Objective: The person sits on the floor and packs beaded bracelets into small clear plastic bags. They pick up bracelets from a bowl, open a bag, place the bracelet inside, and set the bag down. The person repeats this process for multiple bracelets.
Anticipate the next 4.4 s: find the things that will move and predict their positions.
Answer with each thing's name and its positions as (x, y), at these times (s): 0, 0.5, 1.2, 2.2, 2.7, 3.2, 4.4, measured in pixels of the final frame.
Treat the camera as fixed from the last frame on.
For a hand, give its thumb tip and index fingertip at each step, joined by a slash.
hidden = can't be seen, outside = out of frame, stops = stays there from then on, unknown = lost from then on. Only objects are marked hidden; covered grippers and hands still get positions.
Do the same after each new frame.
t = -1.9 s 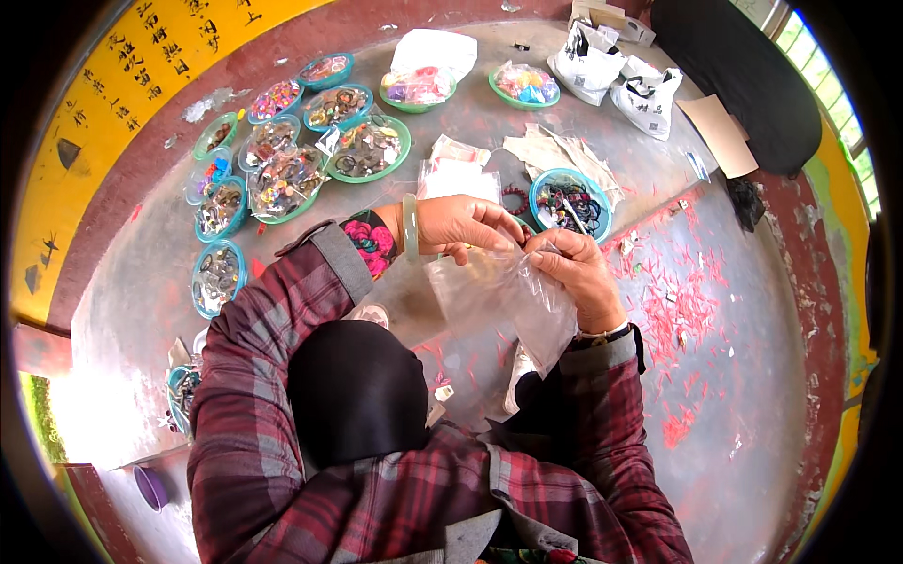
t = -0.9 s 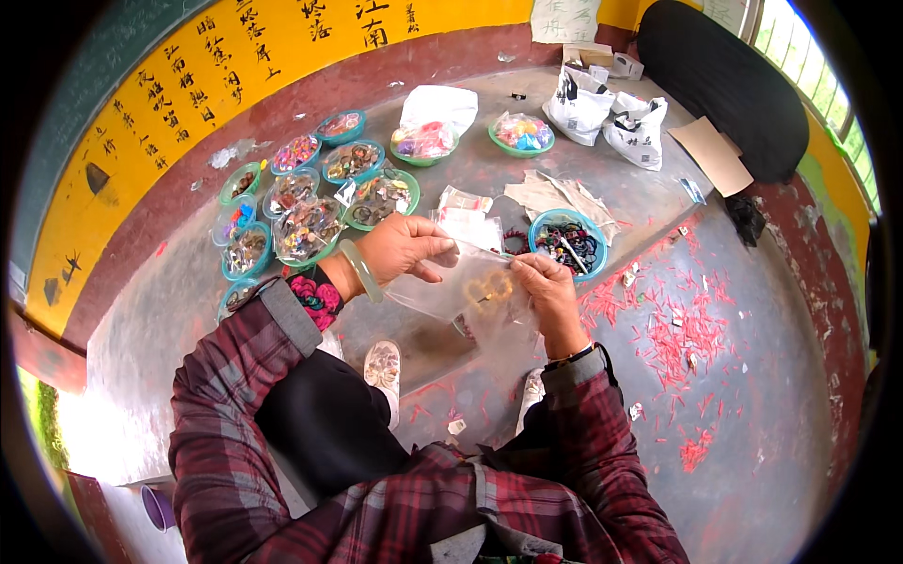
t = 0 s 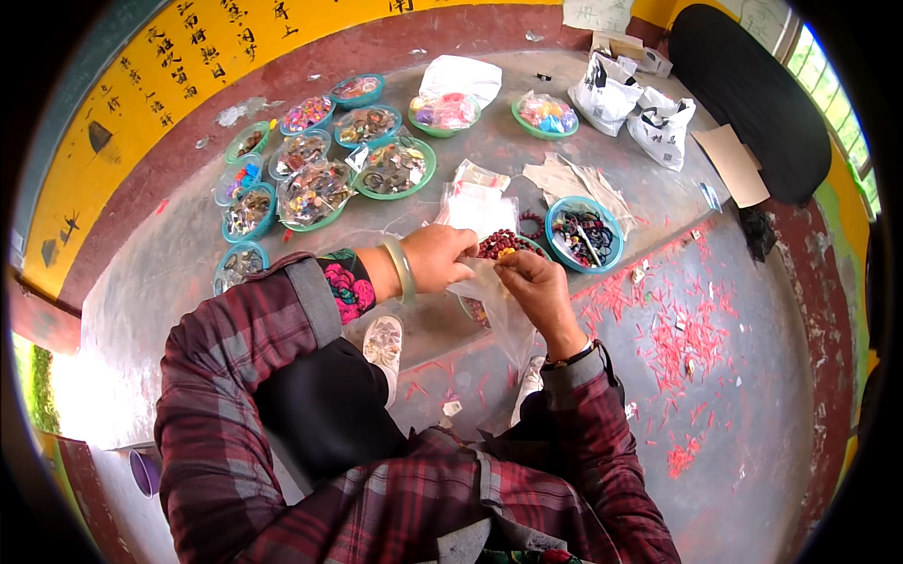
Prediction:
clear plastic zip bag: (477, 282) (458, 273) (483, 282) (482, 268) (474, 278) (475, 294) (501, 263)
clear plastic zip bag: (514, 327) (522, 327) (486, 322) (544, 350) (547, 351) hidden (544, 325)
left hand: (468, 270)/(469, 256) (460, 250)/(461, 250) (497, 241)/(504, 257) (480, 229)/(482, 238) (478, 230)/(479, 239) (496, 254)/(490, 259) (457, 236)/(454, 235)
right hand: (500, 270)/(499, 264) (518, 268)/(510, 264) (503, 276)/(499, 257) (528, 268)/(528, 242) (529, 272)/(523, 265) (512, 266)/(511, 257) (561, 245)/(553, 245)

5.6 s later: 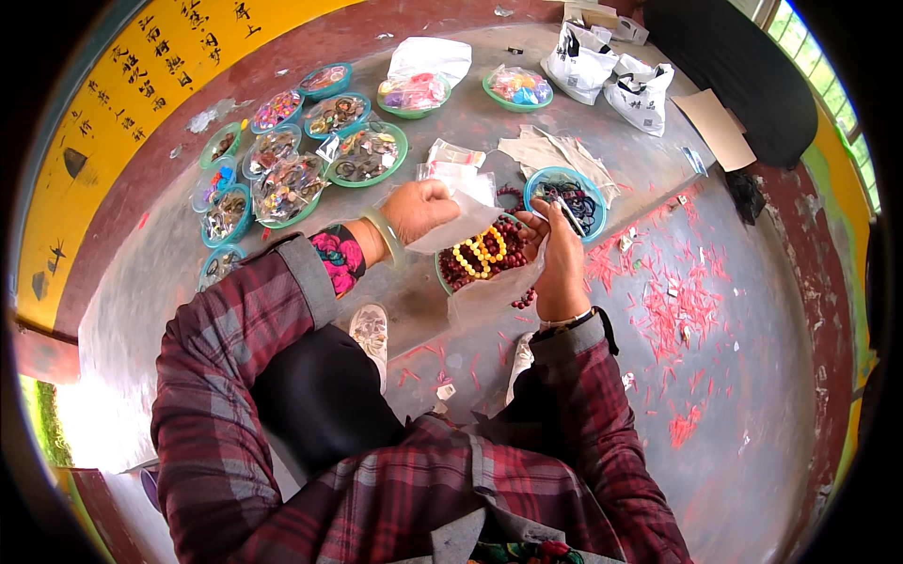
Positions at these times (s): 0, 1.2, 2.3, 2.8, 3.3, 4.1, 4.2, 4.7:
clear plastic zip bag: (457, 224) (460, 227) (470, 224) (463, 248) (461, 253) (486, 248) (492, 248) (487, 226)
clear plastic zip bag: (497, 292) (475, 257) (474, 230) (467, 253) (465, 257) (487, 251) (492, 251) (487, 230)
left hand: (458, 217)/(455, 216) (456, 199)/(459, 203) (467, 224)/(464, 224) (468, 231)/(468, 228) (474, 222)/(470, 223) (450, 244)/(448, 246) (444, 237)/(444, 238) (443, 195)/(446, 194)
right hand: (558, 205)/(534, 203) (512, 222)/(511, 207) (499, 223)/(511, 196) (493, 228)/(493, 220) (494, 228)/(494, 221) (537, 211)/(535, 209) (541, 210)/(539, 209) (543, 207)/(535, 210)

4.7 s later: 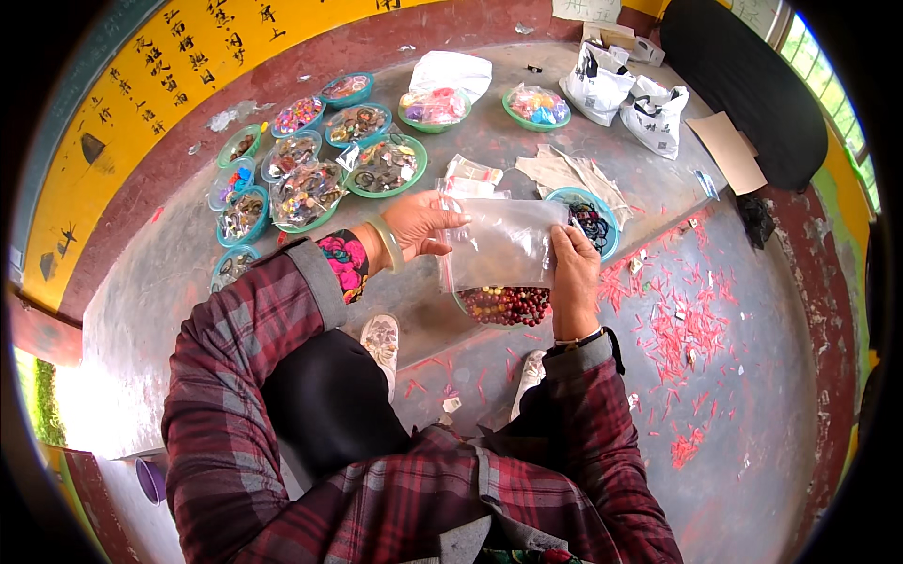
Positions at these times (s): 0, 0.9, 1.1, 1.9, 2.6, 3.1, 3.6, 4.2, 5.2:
clear plastic zip bag: (501, 244) (480, 230) (483, 276) (488, 228) (504, 218) (512, 220) (531, 214) (340, 318) hidden
clear plastic zip bag: (501, 248) (480, 233) (483, 278) (488, 231) (505, 221) (513, 222) (532, 217) (341, 320) hidden
stack of small zip bags: hidden hidden hidden hidden hidden hidden (273, 347) (273, 347) (315, 345)
left hand: (460, 213)/(463, 211) (443, 199)/(443, 204) (480, 258)/(476, 255) (443, 189)/(451, 195) (459, 182)/(467, 186) (473, 201)/(480, 201) (495, 169)/(496, 170) (317, 345)/(322, 337) (308, 367)/(310, 362)
right hand: (555, 227)/(547, 230) (553, 230)/(565, 211) (480, 276)/(490, 230) (551, 237)/(547, 234) (563, 226)/(548, 222) (570, 222)/(557, 233) (598, 221)/(581, 226) (587, 243)/(572, 257) (556, 253)/(548, 268)

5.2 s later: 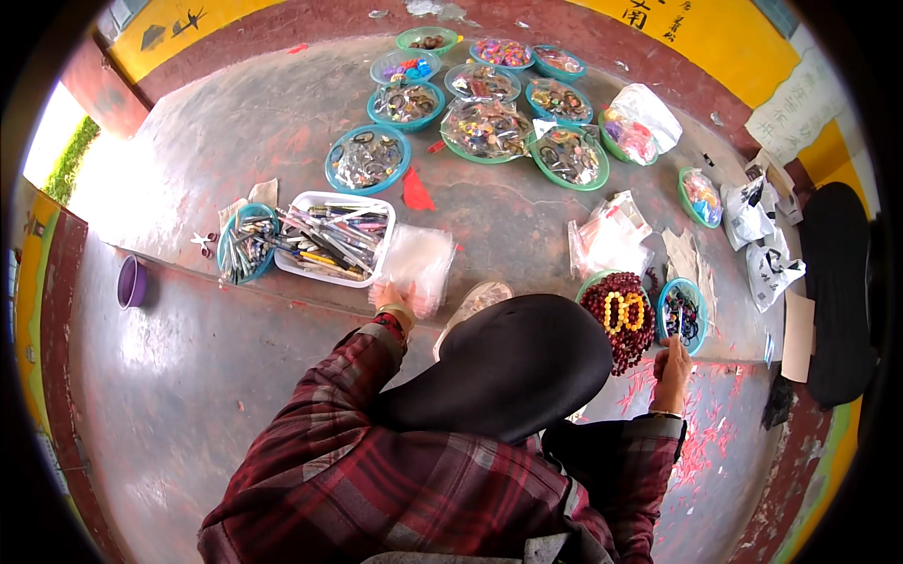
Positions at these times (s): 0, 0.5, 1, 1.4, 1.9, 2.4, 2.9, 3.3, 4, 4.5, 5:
stack of small zip bags: (416, 268) (414, 268) (419, 261) (419, 261) (419, 261) (419, 261) (412, 270) (423, 270) (434, 270) (442, 264) (507, 252)
left hand: (386, 280)/(389, 277) (385, 293)/(378, 289) (439, 283)/(426, 247) (439, 278)/(418, 252) (437, 271)/(418, 251) (428, 276)/(416, 257) (366, 285)/(356, 287) (398, 289)/(389, 289) (410, 273)/(393, 273) (422, 261)/(415, 255) (478, 245)/(478, 245)
right hand: (679, 337)/(664, 343) (677, 335)/(663, 341) (671, 336)/(657, 344) (662, 335)/(649, 344) (661, 335)/(648, 346) (655, 337)/(643, 346) (653, 335)/(643, 345) (651, 336)/(641, 347) (645, 337)/(636, 346) stops

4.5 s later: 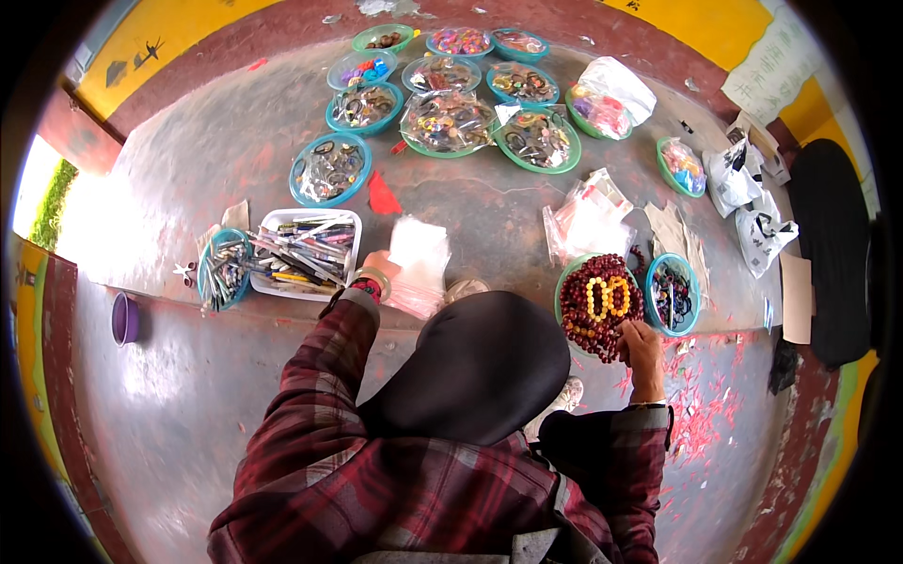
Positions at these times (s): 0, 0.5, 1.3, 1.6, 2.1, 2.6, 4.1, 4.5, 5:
stack of small zip bags: (416, 266) (477, 249) (531, 216) (623, 256) (640, 283) (617, 306) (475, 232) stops
left hand: (398, 265)/(391, 259) (449, 245)/(449, 244) (499, 224)/(505, 228) (586, 249)/(595, 243) (610, 272)/(616, 270) (584, 285)/(591, 291) (447, 223)/(443, 229) (441, 246)/(440, 247) (476, 254)/(475, 228)
right hand: (628, 323)/(620, 335) (625, 324)/(618, 338) (610, 306)/(595, 310) (650, 290)/(619, 263) (637, 291)/(635, 273) (658, 293)/(647, 273) (628, 314)/(622, 306) (620, 319)/(619, 309) (616, 321)/(613, 312)

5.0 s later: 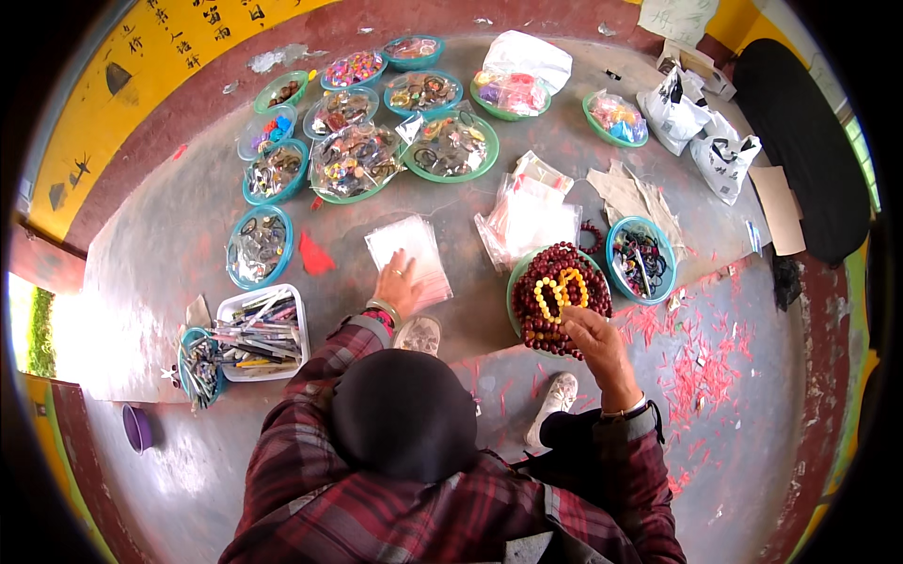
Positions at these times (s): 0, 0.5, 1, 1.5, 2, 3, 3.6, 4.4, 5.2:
stack of large zip bags: (529, 223) (529, 223) (529, 223) (529, 223) (556, 228) (568, 217) (695, 208) (685, 309) (639, 298)
left hand: (419, 286)/(411, 261) (428, 296)/(428, 277) (496, 194)/(483, 198) (504, 222)/(478, 205) (520, 228)/(510, 226) (538, 214)/(527, 203) (588, 162)/(603, 157) (576, 200)/(586, 219) (546, 253)/(560, 242)
right hand: (570, 325)/(567, 313) (553, 335)/(547, 327) (530, 368)/(526, 360) (521, 380)/(516, 365) (527, 369)/(521, 356) (527, 371)/(522, 356) (655, 269)/(657, 250) (647, 294)/(620, 262) (615, 287)/(610, 262)

